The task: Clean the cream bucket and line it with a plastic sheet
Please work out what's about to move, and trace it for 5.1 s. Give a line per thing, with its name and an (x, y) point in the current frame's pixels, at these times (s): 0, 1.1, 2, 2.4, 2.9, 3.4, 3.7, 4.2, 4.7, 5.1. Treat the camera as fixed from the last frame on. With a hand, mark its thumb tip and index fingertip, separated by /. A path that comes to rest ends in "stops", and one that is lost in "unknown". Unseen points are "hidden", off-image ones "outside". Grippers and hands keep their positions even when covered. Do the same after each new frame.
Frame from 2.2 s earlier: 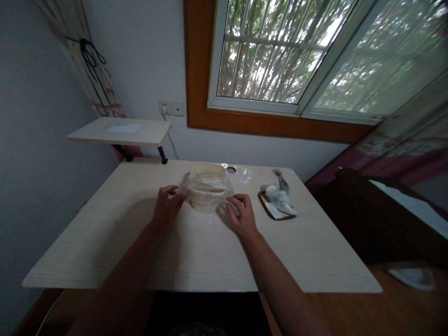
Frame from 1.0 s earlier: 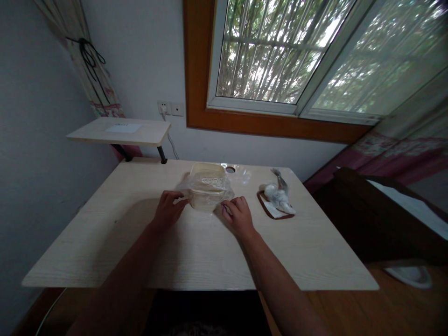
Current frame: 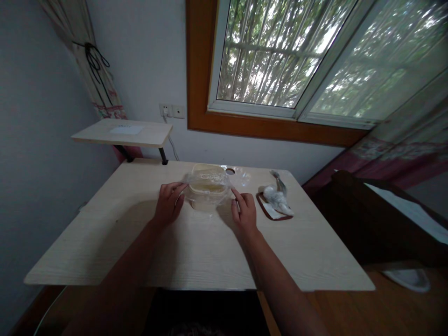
cream square plastic bucket: (209, 187) (208, 183) (206, 198) stops
clear plastic sheet: (208, 189) (207, 179) (205, 185) (205, 191) (204, 194) (205, 197) stops
left hand: (183, 196)/(187, 184) (191, 169)/(195, 167) (192, 172)/(189, 168) (192, 176)/(189, 177) (190, 179)/(187, 182) (187, 188)/(185, 192) (186, 194)/(185, 193) (208, 211)/(210, 208) (198, 221)/(193, 218) (197, 219)/(198, 198)
right hand: (234, 202)/(232, 188) (227, 181)/(226, 186) (224, 186)/(223, 172) (225, 185)/(224, 179) (225, 187)/(224, 189) (225, 194)/(225, 198) (226, 202)/(227, 203) (222, 206)/(218, 202) (216, 222)/(221, 208) (213, 220)/(217, 198)

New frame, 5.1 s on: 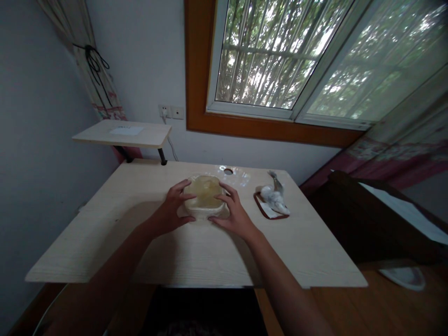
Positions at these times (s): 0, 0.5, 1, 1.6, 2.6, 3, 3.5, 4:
cream square plastic bucket: (205, 197) (203, 196) (204, 197) (205, 190) (211, 201) stops
left hand: (194, 218)/(196, 197) (190, 219)/(182, 187) (174, 189)/(176, 186) (189, 190)/(185, 193) (193, 208)/(188, 206) (193, 204)/(188, 203) stops
right hand: (211, 218)/(214, 197) (213, 218)/(218, 192) (219, 213)/(220, 192) (216, 211)/(216, 205) (197, 197)/(197, 191) (196, 202)/(195, 193) (202, 211)/(202, 210) unknown

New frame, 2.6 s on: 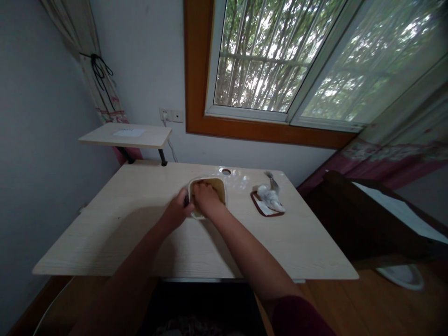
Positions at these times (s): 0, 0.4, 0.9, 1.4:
right hand: (196, 195)/(196, 189) (195, 200)/(194, 192) (201, 208)/(201, 208) unknown

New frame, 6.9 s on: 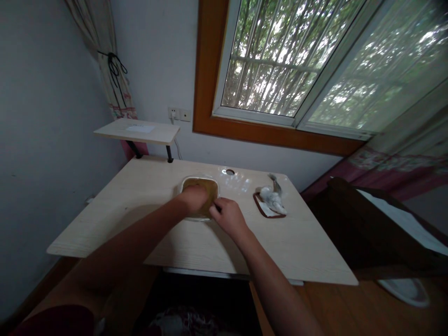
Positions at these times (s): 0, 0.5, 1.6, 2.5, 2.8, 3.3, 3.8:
left hand: (204, 202)/(203, 201) (194, 219)/(196, 211) (203, 206)/(206, 197) (204, 217)/(201, 218) (203, 217)/(201, 217) unknown
right hand: (212, 207)/(212, 213) (208, 208)/(209, 214) (207, 209)/(207, 215) (208, 210)/(209, 217) (208, 211)/(208, 218) (205, 213)/(205, 219) (209, 210)/(209, 216)

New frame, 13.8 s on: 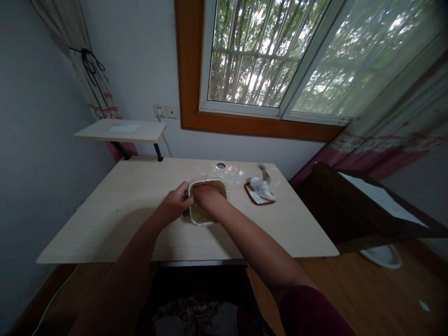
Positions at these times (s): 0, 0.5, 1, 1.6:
cream square plastic bucket: (208, 202) (208, 201) (201, 195) (200, 192)
clear plastic sheet: (208, 201) (208, 199) (201, 193) (199, 192)
left hand: (193, 199)/(188, 198) (192, 199)/(187, 198) (187, 192)/(181, 193) (187, 185)/(181, 187)

